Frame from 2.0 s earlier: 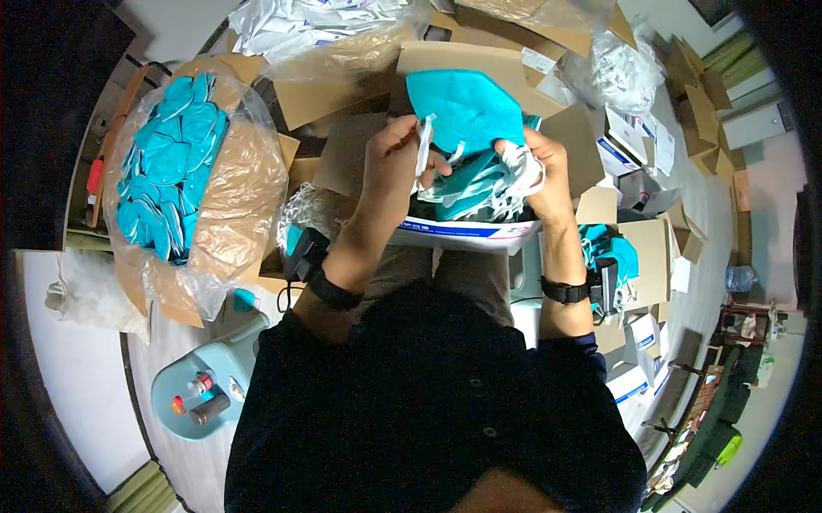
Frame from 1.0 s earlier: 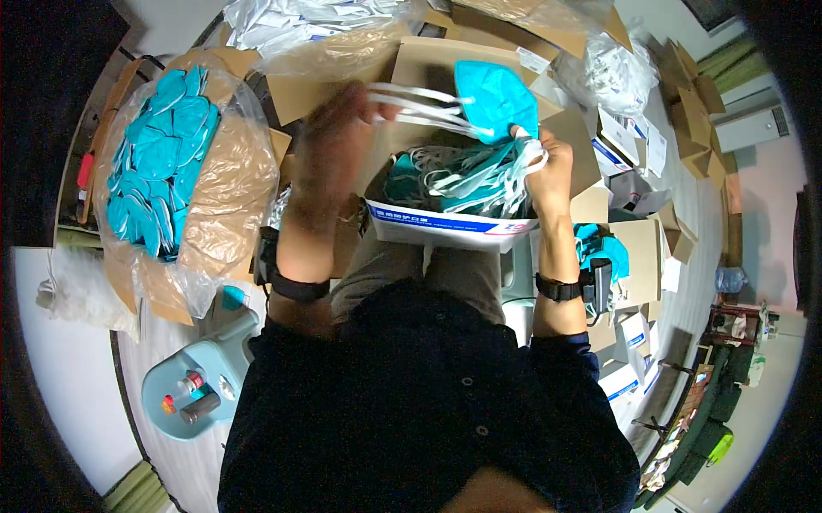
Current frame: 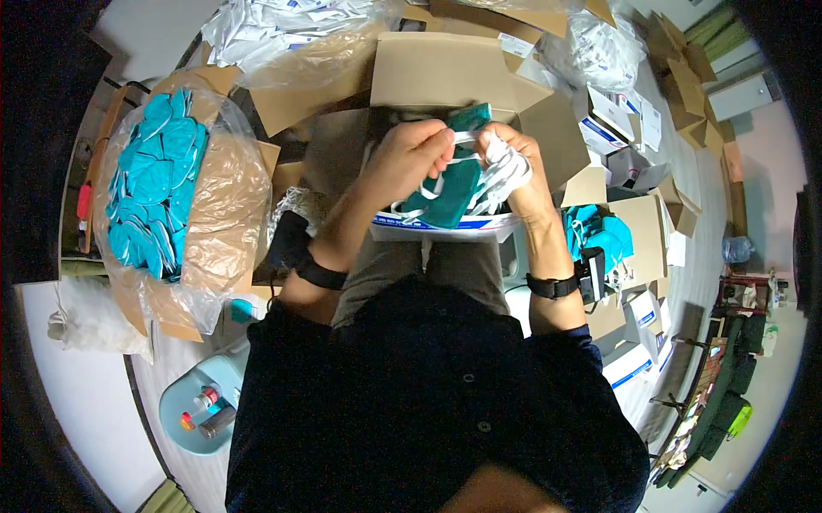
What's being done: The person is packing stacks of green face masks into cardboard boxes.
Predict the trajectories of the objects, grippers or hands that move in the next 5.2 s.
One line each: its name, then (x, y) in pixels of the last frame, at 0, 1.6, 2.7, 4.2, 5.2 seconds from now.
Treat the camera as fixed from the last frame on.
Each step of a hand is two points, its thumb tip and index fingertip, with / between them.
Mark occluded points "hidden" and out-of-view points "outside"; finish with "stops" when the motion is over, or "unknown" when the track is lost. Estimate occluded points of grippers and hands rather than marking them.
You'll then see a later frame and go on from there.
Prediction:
bunch of teal face masks with white straps: (467, 169) (468, 205) (490, 225) (491, 195) (478, 217)
left hand: (452, 134)/(446, 159) (425, 192)/(424, 191) (390, 141)/(392, 133) (386, 167)/(380, 167) (494, 207)/(480, 226)
right hand: (479, 137)/(485, 158) (465, 260)/(474, 248) (525, 231)/(537, 227) (521, 191)/(524, 205) (480, 235)/(482, 167)

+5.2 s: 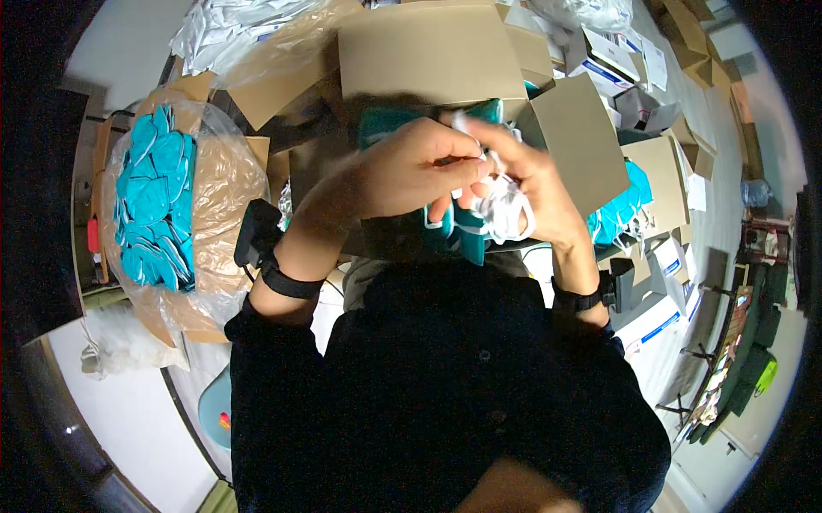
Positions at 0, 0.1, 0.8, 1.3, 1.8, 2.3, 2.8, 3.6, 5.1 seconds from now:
bunch of teal face masks with white straps: (469, 180) (466, 179) (477, 158) (475, 167) (515, 134) (468, 140) (473, 74) (451, 149) (400, 140)
left hand: (484, 167)/(473, 189) (487, 172)/(473, 196) (493, 168)/(478, 201) (454, 214)/(432, 241) (402, 236)/(386, 244) (395, 220)/(395, 198) (435, 200)/(424, 171) (520, 184)/(508, 160) (355, 159)/(347, 134)
right hand: (475, 199)/(466, 123) (469, 200)/(462, 156) (525, 141)/(510, 138) (532, 117)/(520, 115) (589, 85)/(576, 82) (514, 114)/(513, 111) (470, 172)/(453, 148) (428, 239)/(418, 212) (482, 120)/(489, 116)

